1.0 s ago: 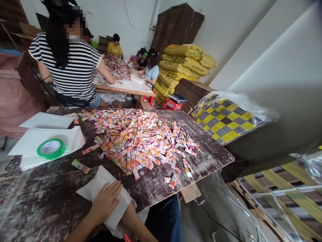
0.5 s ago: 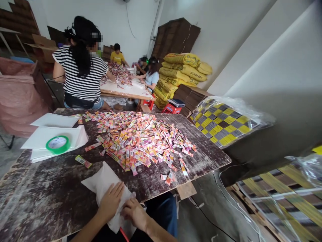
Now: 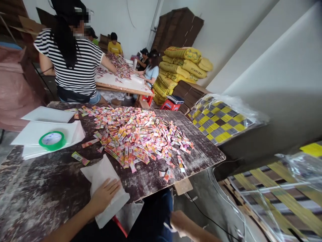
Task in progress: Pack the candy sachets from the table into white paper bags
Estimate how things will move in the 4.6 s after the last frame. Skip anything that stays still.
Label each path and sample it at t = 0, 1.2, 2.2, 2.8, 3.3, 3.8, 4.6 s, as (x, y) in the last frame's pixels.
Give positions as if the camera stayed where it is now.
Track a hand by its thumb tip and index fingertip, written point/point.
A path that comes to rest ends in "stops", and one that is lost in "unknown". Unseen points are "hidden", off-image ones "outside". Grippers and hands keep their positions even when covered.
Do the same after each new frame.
filled white paper bag: (105, 190) (109, 183) (111, 178) (103, 177) (100, 183) (128, 91) hidden
left hand: (111, 193)/(123, 186) (97, 219)/(108, 205) (91, 194)/(94, 194) (92, 193)/(92, 194) (94, 191)/(97, 191) (87, 196)/(92, 194) (61, 149)/(62, 143)

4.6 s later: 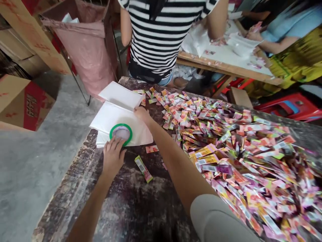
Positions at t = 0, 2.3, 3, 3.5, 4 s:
white paper bag: (121, 96) (136, 179) stops
green tape roll: (121, 134) (133, 156) stops
bunch of candy sachets: hidden hidden hidden (185, 192) (165, 174)
left hand: (124, 148)/(126, 140) (195, 175)/(191, 167) (198, 196)/(195, 190) (195, 198)/(185, 190) (171, 173)/(168, 166)

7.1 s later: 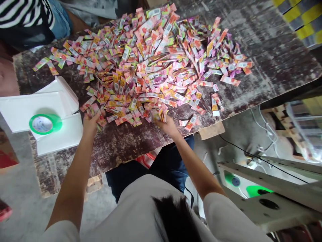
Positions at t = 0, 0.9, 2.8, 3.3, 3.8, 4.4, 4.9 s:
bunch of candy sachets: (160, 115) (174, 120) (187, 95) (184, 101) (194, 109) (177, 109) (187, 111)
bunch of candy sachets: (94, 112) (118, 123) (133, 65) (123, 84) (145, 72) (146, 74) (136, 91)
left hand: (102, 112)/(99, 113) (126, 126)/(121, 126) (145, 61)/(139, 58) (135, 85)/(130, 88) (148, 83)/(149, 79) (152, 83)/(150, 79) (146, 95)/(143, 93)
right hand: (155, 122)/(156, 121) (168, 125)/(174, 121) (187, 99)/(186, 95) (183, 106)/(184, 101) (187, 110)/(188, 111) (176, 111)/(174, 107) (179, 114)/(182, 115)

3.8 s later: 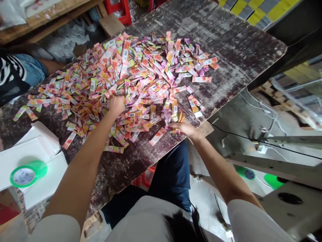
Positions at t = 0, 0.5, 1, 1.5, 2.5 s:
bunch of candy sachets: (172, 120) (157, 122) (166, 124) (150, 131) (115, 118)
bunch of candy sachets: (117, 96) (117, 98) (107, 121) (109, 130) hidden
left hand: (123, 104)/(123, 100) (125, 105)/(123, 101) (117, 123)/(116, 119) (117, 130)/(109, 126) unknown
right hand: (165, 123)/(168, 122) (157, 124)/(154, 121) (158, 129)/(163, 128) (142, 137)/(144, 134) (122, 126)/(118, 125)

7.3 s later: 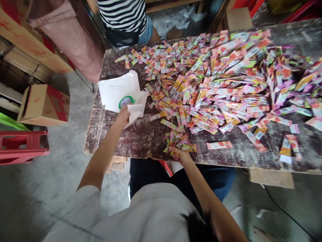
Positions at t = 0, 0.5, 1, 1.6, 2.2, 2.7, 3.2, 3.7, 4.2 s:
white paper bag: (136, 109) (143, 127) (148, 140) (150, 142) (148, 139) (148, 138) (156, 119) (171, 124) (172, 133)
bunch of candy sachets: (179, 143) (190, 145) (202, 148) (171, 141) (166, 147) hidden hidden hidden hidden

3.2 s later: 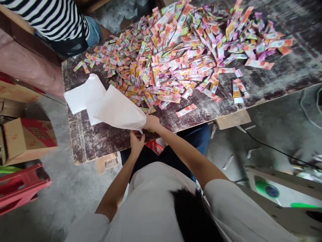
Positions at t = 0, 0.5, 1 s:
white paper bag: (120, 111) (128, 110) (132, 116)
left hand: (144, 136)/(140, 132) (145, 137)/(147, 141) (147, 129)/(146, 126)
right hand: (144, 127)/(147, 116) (145, 130)/(144, 125) unknown

